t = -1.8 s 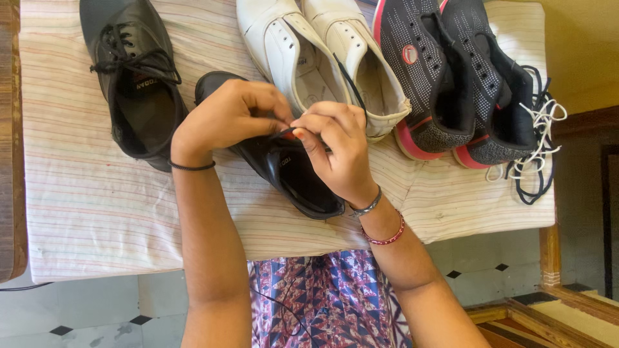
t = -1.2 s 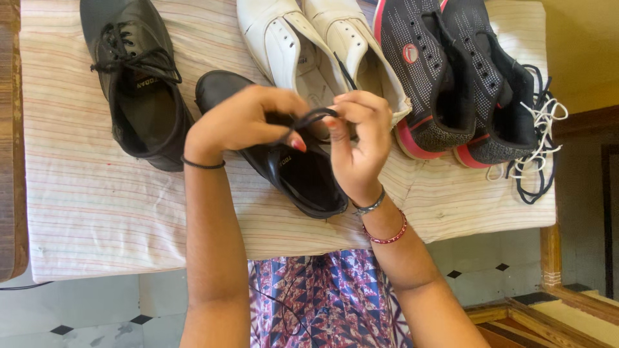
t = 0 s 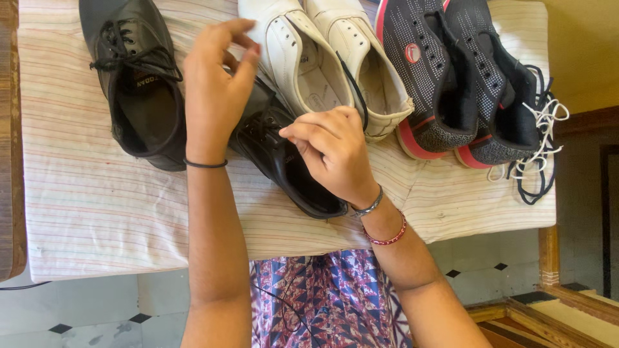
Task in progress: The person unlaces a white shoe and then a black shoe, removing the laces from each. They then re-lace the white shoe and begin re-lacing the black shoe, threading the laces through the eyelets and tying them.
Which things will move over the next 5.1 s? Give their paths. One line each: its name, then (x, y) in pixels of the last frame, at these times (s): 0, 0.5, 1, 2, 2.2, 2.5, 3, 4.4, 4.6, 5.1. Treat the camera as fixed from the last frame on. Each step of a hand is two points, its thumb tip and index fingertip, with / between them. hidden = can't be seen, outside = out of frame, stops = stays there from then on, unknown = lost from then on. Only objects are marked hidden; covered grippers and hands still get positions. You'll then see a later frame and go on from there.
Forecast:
black shoelace: (273, 130) (285, 124) (300, 116) (295, 127) (294, 124) (289, 122) (278, 115) (277, 108) (283, 112) (302, 129)
left hand: (259, 53)/(255, 30) (301, 159)/(321, 94) (291, 127)/(308, 91) (293, 108)/(291, 97) (293, 108)/(293, 100) (292, 99)/(294, 96) (283, 86)/(288, 78) (284, 92)/(277, 91) (300, 93)/(292, 90) (304, 121)/(309, 116)
right hand: (293, 136)/(288, 133) (293, 157)/(304, 148) (311, 127)/(322, 127) (291, 142)/(290, 135) (288, 139)/(289, 133) (286, 142)/(282, 133) (288, 154)/(271, 123) (304, 156)/(299, 151) (298, 136)/(298, 123) (288, 142)/(291, 134)

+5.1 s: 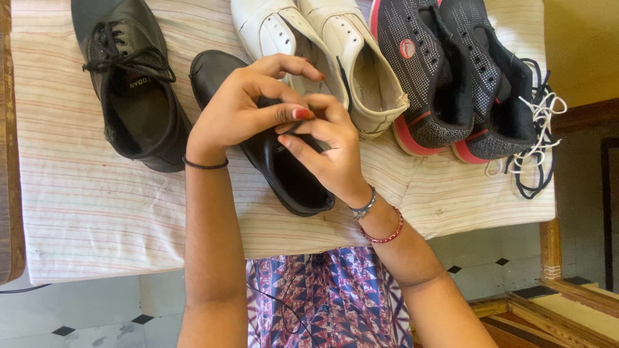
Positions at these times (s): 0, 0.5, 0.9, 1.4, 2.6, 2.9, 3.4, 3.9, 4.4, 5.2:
black leather shoe: (264, 141) (264, 141) (264, 141) (264, 141) (264, 141) (264, 141) (273, 149) (286, 175) stops
black shoelace: (298, 126) (319, 106) (305, 90) (313, 97) (277, 124) (269, 126) (283, 173) (280, 162) (283, 162) (285, 157)
left hand: (300, 117)/(305, 113) (296, 129)/(297, 121) (301, 100)/(297, 89) (294, 99)/(300, 96) (261, 37)/(271, 47) (263, 37)/(273, 46) (269, 41)/(283, 49) (268, 38)/(285, 45) (267, 36)/(284, 45) (280, 43)/(292, 49)
right hand: (284, 139)/(287, 131) (340, 103)/(343, 95) (290, 134)/(290, 123) (295, 128)/(299, 120) (300, 136)/(299, 128) (292, 154)/(285, 151) (296, 187)/(303, 183) (290, 167)/(298, 160) (293, 170)/(292, 160) (295, 164)/(300, 152)

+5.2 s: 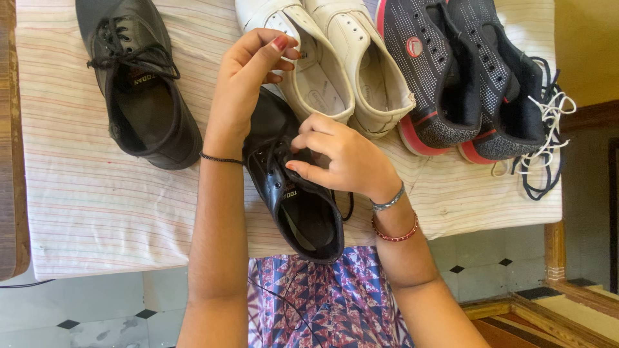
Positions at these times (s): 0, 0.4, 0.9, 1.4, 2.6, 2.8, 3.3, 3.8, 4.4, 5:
black shoelace: (283, 157) (288, 145) (286, 144) (293, 128) (313, 150) (371, 135) (335, 180) (321, 156) (273, 160) (270, 162)
left hand: (277, 40)/(290, 47) (285, 49)/(292, 71) (285, 50)/(294, 65) (285, 50)/(293, 61) (284, 50)/(295, 61) (287, 53)/(297, 66) (285, 50)/(295, 60) stops
right hand: (293, 164)/(298, 152) (292, 152)/(297, 137) (292, 162)/(300, 151) (294, 140)/(298, 131) (294, 141)/(301, 100) (374, 90)/(416, 74) (326, 160)/(300, 155) (305, 149)/(306, 102) (293, 183)/(283, 165) (290, 170)/(281, 156)

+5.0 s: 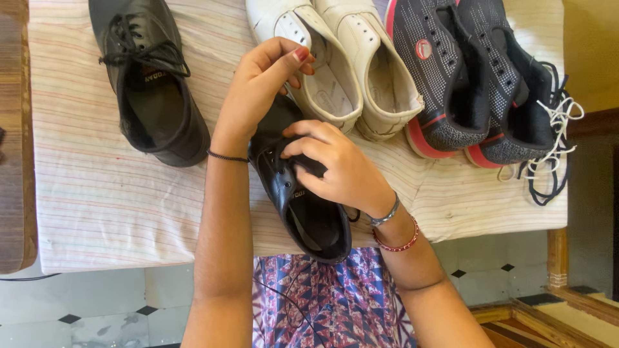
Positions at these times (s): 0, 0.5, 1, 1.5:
black shoelace: (279, 159) (280, 156) (285, 155) (299, 161)
left hand: (300, 51)/(308, 59) (301, 55)/(309, 64) (302, 57)/(310, 65) (280, 37)/(291, 44)
right hand: (299, 169)/(290, 154) (293, 166)/(289, 157) (304, 174)/(308, 176) (299, 174)/(301, 167)

